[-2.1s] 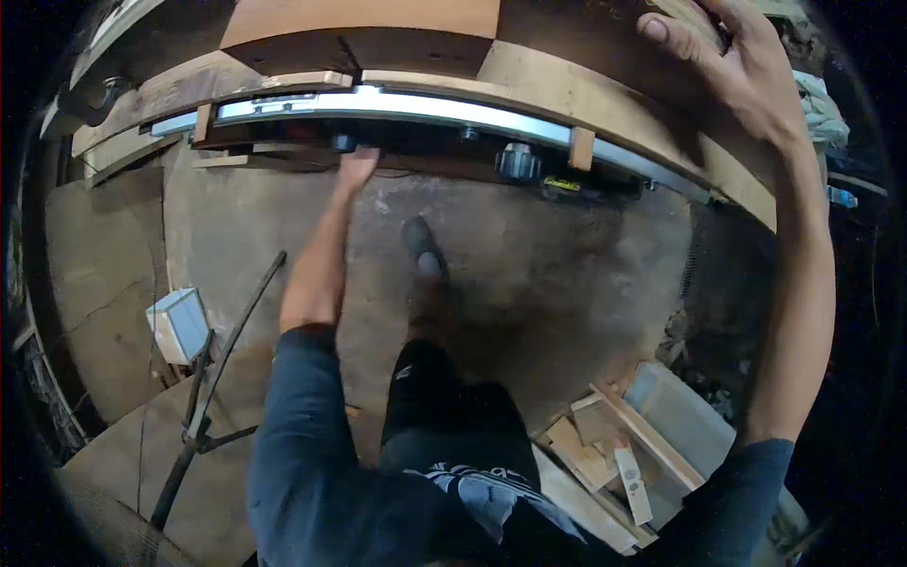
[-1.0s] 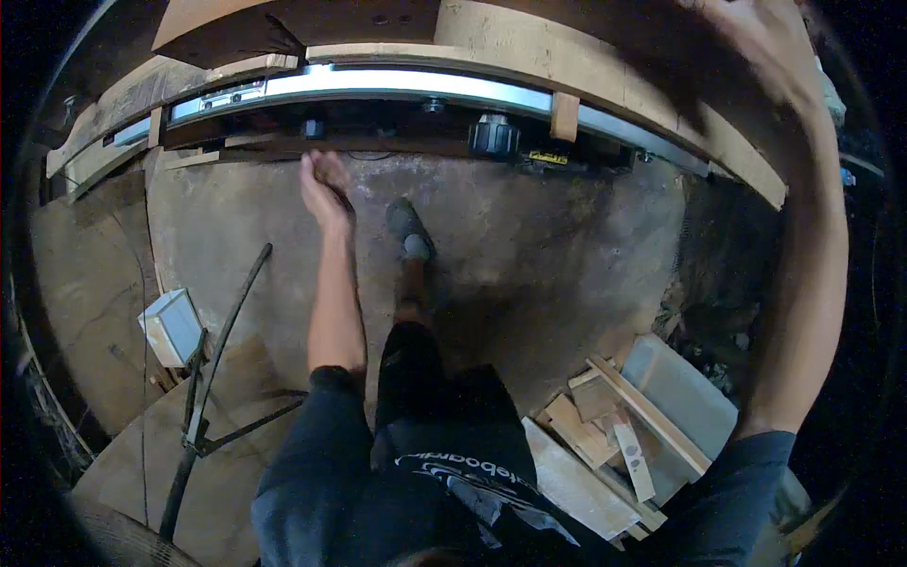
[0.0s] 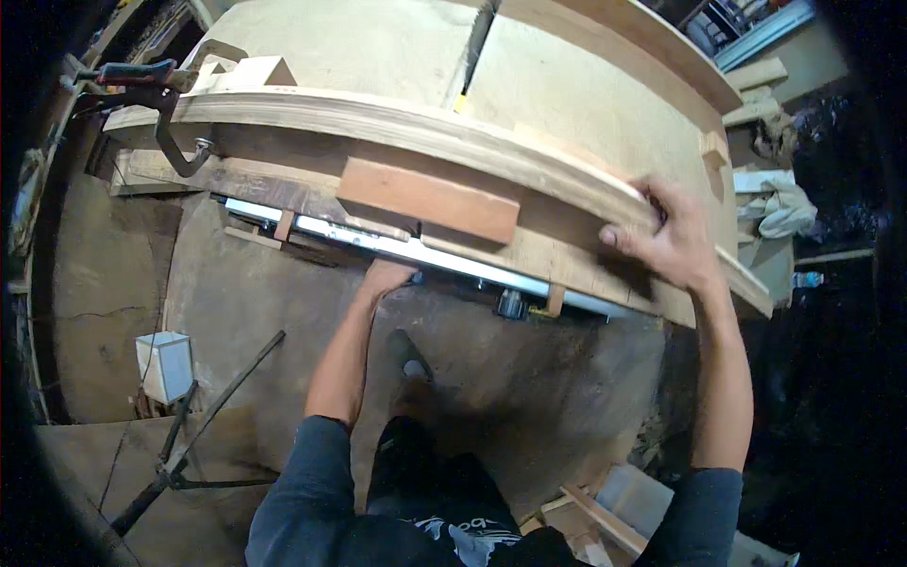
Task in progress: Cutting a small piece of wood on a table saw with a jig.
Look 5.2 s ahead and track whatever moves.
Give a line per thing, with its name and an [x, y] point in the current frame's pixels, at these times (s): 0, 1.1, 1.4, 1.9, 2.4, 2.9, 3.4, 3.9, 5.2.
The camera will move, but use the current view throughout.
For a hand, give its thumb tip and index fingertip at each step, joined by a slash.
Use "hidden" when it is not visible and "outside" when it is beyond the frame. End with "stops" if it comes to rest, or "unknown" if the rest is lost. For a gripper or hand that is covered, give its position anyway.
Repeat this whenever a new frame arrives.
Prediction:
plywood crosscut sled with clamped stop block: [453, 113] [448, 106] [446, 110] [439, 130] [431, 160] [430, 166] [428, 163] [430, 155] [436, 104]
small reddish wood piece: [574, 153] [551, 160] [516, 158] [517, 164] [512, 182] [516, 185] [519, 181] [518, 176] [521, 163]
right hand: [607, 238]/[632, 202] [614, 254]/[606, 172] [597, 249]/[578, 159] [604, 254]/[575, 157] [603, 267]/[572, 167] [598, 266]/[576, 167] [597, 260]/[583, 159] [599, 261]/[579, 152] [610, 241]/[584, 144]

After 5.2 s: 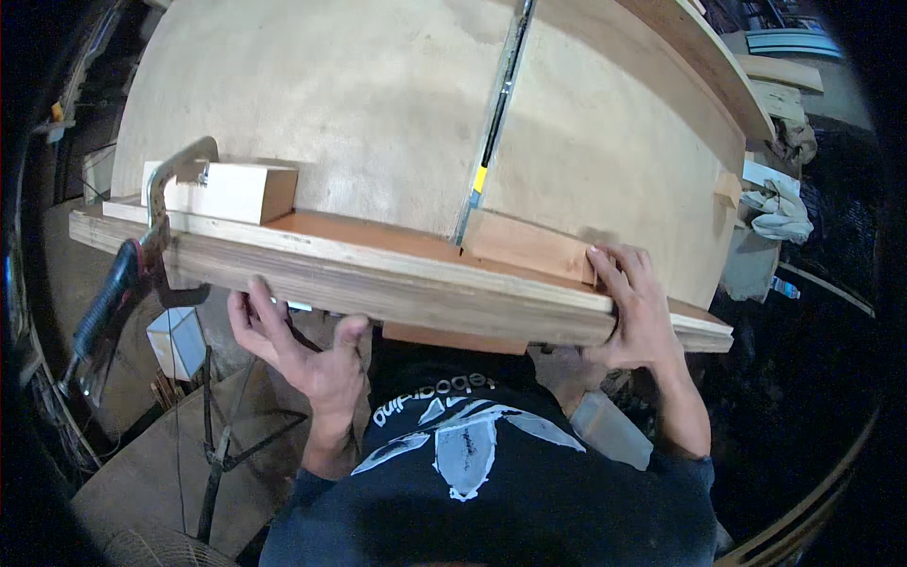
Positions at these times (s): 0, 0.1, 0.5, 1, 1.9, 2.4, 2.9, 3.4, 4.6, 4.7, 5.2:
plywood crosscut sled with clamped stop block: [446, 170] [449, 152] [450, 140] [465, 128] [462, 111] [452, 123] [293, 139] stops
small reddish wood piece: [531, 247] [537, 225] [543, 199] [553, 174] [555, 167] [560, 166] hidden hidden hidden hidden hidden
black table saw crank handle: hidden hidden hidden hidden hidden hidden hidden [444, 261] [434, 266] [429, 257] [417, 257]
left hand: [366, 308]/[248, 271] [360, 282]/[247, 244] [349, 247]/[248, 207] [364, 217]/[262, 171] [370, 213]/[264, 170] [355, 293]/[309, 273] [349, 259]/[334, 240] [324, 233]/[312, 204] [320, 239]/[307, 203] [323, 242]/[315, 205] [310, 238]/[301, 204]
right hand: [593, 338]/[596, 248] [599, 320]/[601, 229] [611, 301]/[606, 202] [612, 277]/[610, 189] [611, 274]/[610, 186] [608, 275]/[611, 189] [441, 338]/[437, 331] [460, 261]/[434, 250] [427, 265]/[426, 263] [422, 261]/[420, 255] [409, 256]/[409, 251]

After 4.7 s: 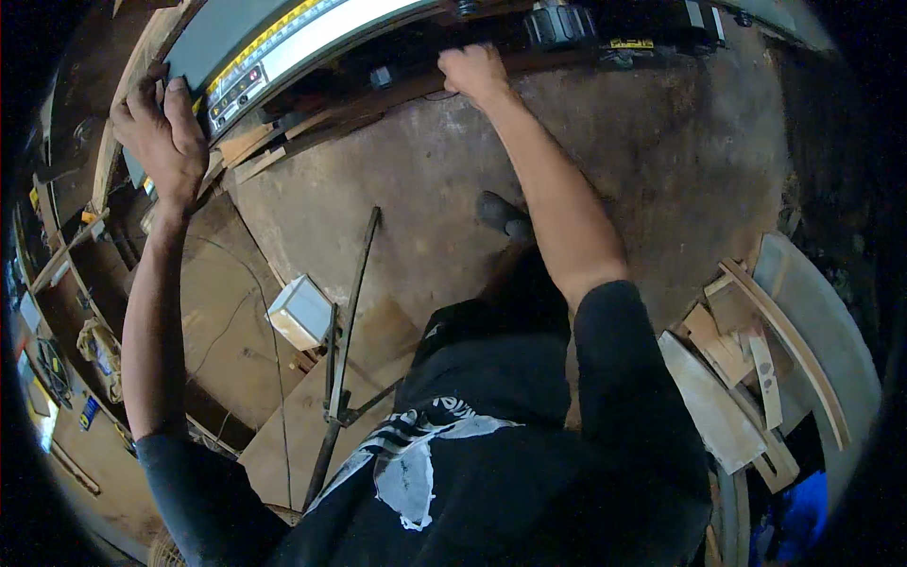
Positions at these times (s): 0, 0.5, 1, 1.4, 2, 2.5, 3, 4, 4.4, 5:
black table saw crank handle: [453, 61] [444, 72] [439, 74] [441, 76] [454, 55] [452, 45] [461, 43] hidden hidden hidden
left hand: [178, 84]/[161, 64] [172, 93]/[154, 76] [166, 97]/[149, 81] [166, 102]/[152, 84] [161, 94]/[150, 72] [154, 100]/[150, 72] [162, 89]/[152, 64] [226, 52]/[197, 26] [224, 87]/[195, 71] [221, 104]/[199, 89]
right hand: [443, 68]/[445, 68] [425, 72]/[432, 72] [418, 67]/[429, 68] [423, 67]/[429, 60] [435, 64]/[443, 68] [441, 33]/[448, 65] [440, 39]/[442, 59] [471, 59]/[461, 60] [496, 166]/[512, 158] unknown

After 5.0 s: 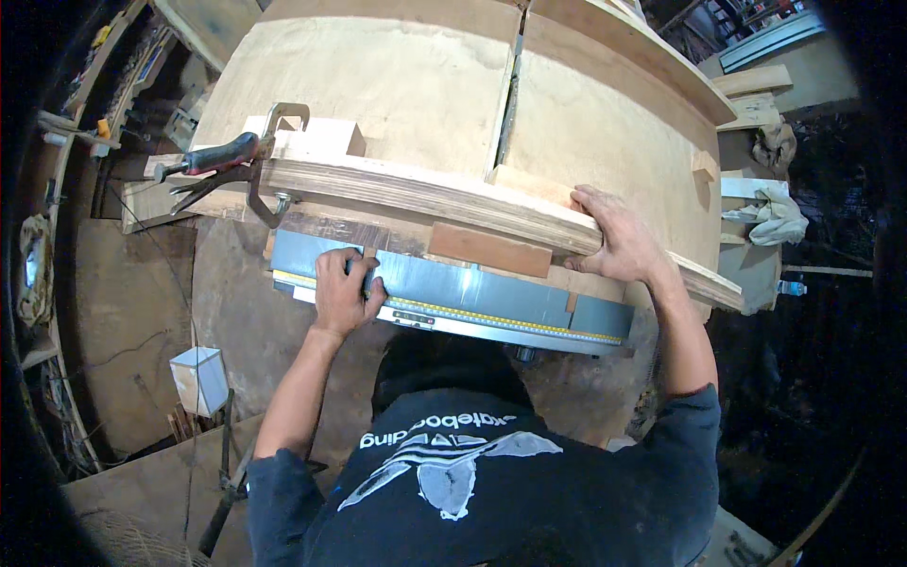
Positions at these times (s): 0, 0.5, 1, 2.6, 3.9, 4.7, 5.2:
plywood crosscut sled with clamped stop block: [475, 135] [485, 139] [483, 152] [470, 175] [299, 242] stops
small reddish wood piece: [539, 189] [542, 192] [541, 192] [538, 224] hidden hidden hidden
black table saw crank handle: hidden hidden hidden hidden hidden [436, 291] [455, 299]
left hand: [377, 280]/[373, 261] [375, 284]/[372, 265] [376, 283]/[372, 264] [362, 334]/[356, 310] [387, 236]/[381, 213] [357, 236]/[342, 207] [360, 240]/[346, 213]
right hand: [578, 264]/[581, 192] [581, 266]/[585, 199] [582, 266]/[582, 197] [593, 290]/[577, 210] [474, 297]/[467, 290] [435, 283]/[431, 287] [448, 296]/[447, 305]

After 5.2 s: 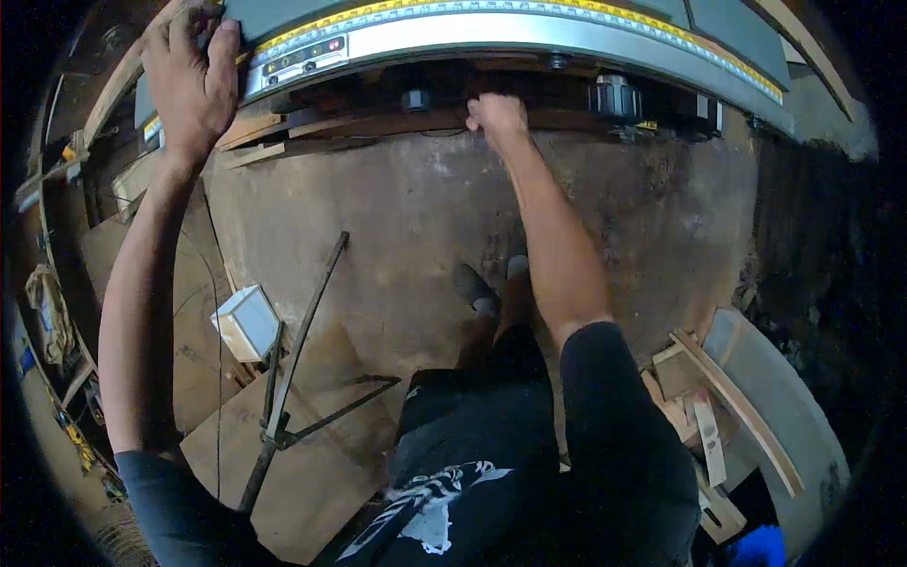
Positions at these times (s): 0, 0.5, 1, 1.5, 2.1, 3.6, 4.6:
black table saw crank handle: [479, 105] [494, 101] [511, 86] [504, 85] stops
left hand: [217, 27]/[196, 13] [205, 35]/[186, 15] [192, 26]/[184, 7] [200, 16]/outside [199, 17]/[187, 1] [204, 16]/outside [207, 17]/outside
right hand: [466, 103]/[471, 118] [480, 104]/[489, 120] [503, 88]/[504, 105] [500, 79]/[503, 105] [494, 82]/[501, 103] [489, 70]/[495, 99] [490, 74]/[499, 99]

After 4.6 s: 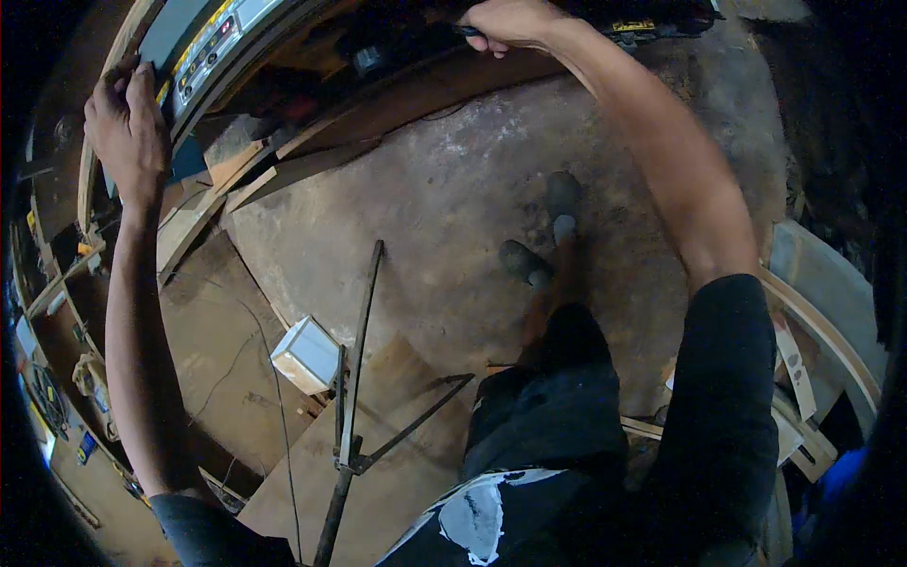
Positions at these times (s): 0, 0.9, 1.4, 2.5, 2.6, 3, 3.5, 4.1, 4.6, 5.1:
left hand: [142, 68]/[130, 60] [141, 71]/[128, 64] [184, 95]/[154, 87] [208, 110]/[185, 101] [210, 114]/[190, 106] [213, 121]/[191, 115] [207, 115]/[190, 109] [206, 115]/[187, 108] [235, 145]/[209, 126] unknown
right hand: [455, 24]/[475, 47] [456, 31]/[471, 57] [444, 83]/[430, 96] unknown

